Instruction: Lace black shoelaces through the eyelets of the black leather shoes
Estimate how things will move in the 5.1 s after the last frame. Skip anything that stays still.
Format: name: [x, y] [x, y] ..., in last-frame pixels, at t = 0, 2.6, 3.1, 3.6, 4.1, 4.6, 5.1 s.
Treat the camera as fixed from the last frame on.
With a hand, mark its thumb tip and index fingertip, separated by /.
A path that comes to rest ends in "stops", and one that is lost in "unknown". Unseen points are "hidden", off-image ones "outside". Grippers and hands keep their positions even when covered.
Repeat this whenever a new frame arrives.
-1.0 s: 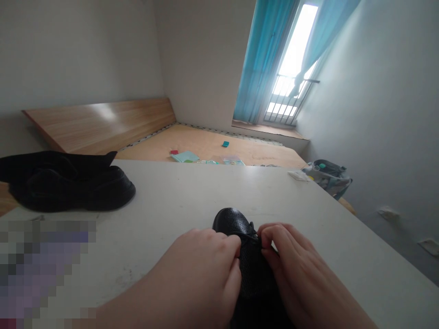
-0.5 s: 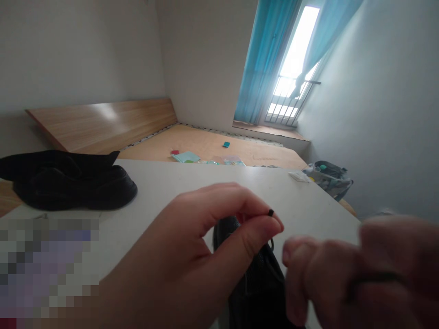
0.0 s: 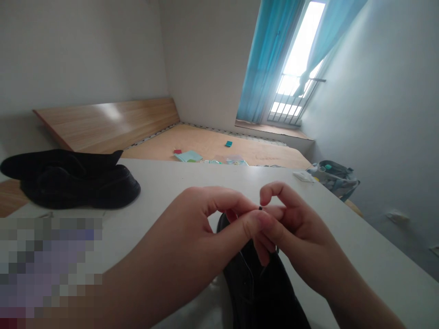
black leather shoe: [259, 279] [259, 272] [261, 268] [268, 287] [262, 271] stops
black shoelace: [269, 245] hidden [265, 224] [268, 226] [258, 241] stops
left hand: [267, 218]/[270, 247] [275, 301]/[262, 251] [277, 279]/[260, 236] [274, 259]/[274, 264] [192, 137]/[189, 165] [236, 249]/[227, 279] [233, 264]/[229, 294]

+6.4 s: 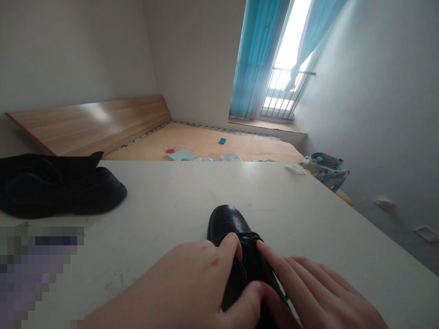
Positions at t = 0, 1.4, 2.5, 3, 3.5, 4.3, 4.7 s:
black leather shoe: [247, 265] hidden [232, 267] [250, 306] [227, 262] [249, 281] [247, 298]
black shoelace: [250, 239] [270, 235] hidden [267, 240] hidden [271, 221] [252, 230]
left hand: [248, 279]/[238, 272] [262, 238]/[273, 245] unknown

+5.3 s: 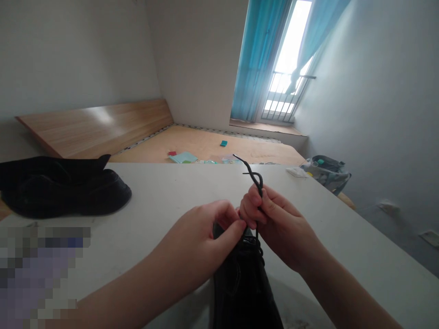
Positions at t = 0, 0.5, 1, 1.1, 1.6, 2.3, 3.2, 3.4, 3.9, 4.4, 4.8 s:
black shoelace: [257, 206] [263, 225] [257, 223] [251, 224] [249, 231] [255, 222] [247, 239] [238, 234] [250, 227] [242, 254] [247, 254]
left hand: [246, 226]/[243, 237] [243, 232]/[252, 228] [259, 238]/[260, 245] [262, 245]/[260, 253] [254, 220]/[266, 238] [253, 224]/[261, 247] [244, 230]/[253, 240] [242, 225]/[255, 240] [243, 227]/[230, 242] [191, 270]/[201, 241] [236, 262]/[226, 275]
right hand: [257, 188]/[259, 209] [268, 185]/[267, 211] [260, 190]/[246, 203] [250, 200]/[235, 209] [249, 224]/[253, 243] [276, 195]/[275, 215] [240, 228]/[243, 243] [249, 235]/[249, 249] [257, 211]/[264, 233] [291, 249]/[286, 228] [269, 255]/[264, 265]

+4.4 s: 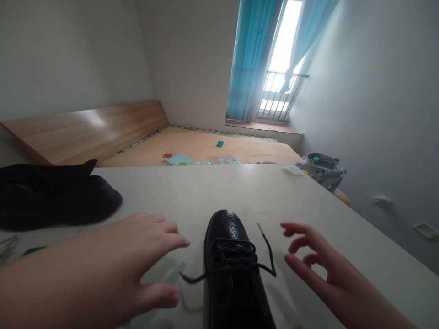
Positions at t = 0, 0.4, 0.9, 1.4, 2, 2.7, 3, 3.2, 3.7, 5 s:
black shoelace: [235, 262] [241, 261] [241, 264] [251, 251] [249, 253] [249, 250] [247, 255] [246, 256] [244, 256] [249, 249]
left hand: [180, 284]/[192, 250] [228, 272]/[218, 287] [223, 253]/[215, 283] [248, 249]/[245, 262] [252, 243]/[242, 264] [244, 281]/[232, 282] [239, 269]/[225, 299] [235, 257]/[221, 284] [238, 245]/[232, 270] [249, 256]/[250, 246]
right hand: [287, 253]/[281, 231] [263, 263]/[258, 274] [267, 272]/[277, 301] [256, 260]/[252, 253] [250, 267]/[241, 263] [252, 262]/[248, 261] [251, 263]/[249, 258] [252, 264]/[251, 262] [251, 260]/[246, 264] [254, 263]/[246, 259]

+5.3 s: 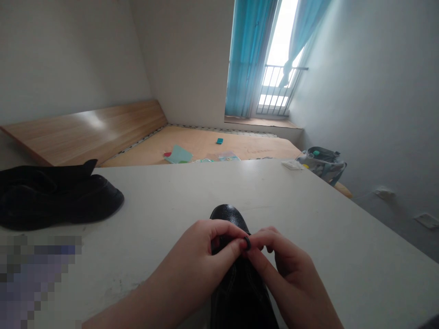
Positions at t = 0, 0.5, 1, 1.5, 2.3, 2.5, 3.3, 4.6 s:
left hand: [248, 242]/[253, 244] [255, 244]/[250, 255] [250, 241]/[250, 257] [248, 232]/[242, 246] [236, 257]/[250, 257] [237, 251]/[248, 261] [246, 251]/[247, 261] [227, 254]/[218, 271]
right hand: [247, 247]/[241, 252] [248, 244]/[251, 245] [249, 249]/[248, 245] [252, 257]/[244, 265] [250, 258]/[244, 252] [246, 251]/[246, 261] [245, 247]/[246, 258] [252, 241]/[251, 257]

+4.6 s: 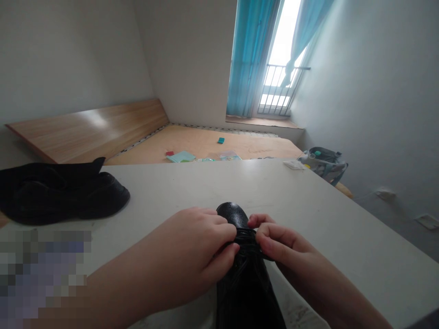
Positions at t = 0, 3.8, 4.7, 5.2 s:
black leather shoe: [247, 272] [325, 187] [318, 197] [318, 197]
black shoelace: [246, 241] [335, 170] [322, 172] [322, 172]
black leather shoe with insole sticking out: [66, 194] [66, 194] [41, 186] [143, 209]
right hand: [258, 235]/[256, 251] [324, 205]/[332, 187] [107, 194]/[97, 187] [200, 224]/[187, 215]

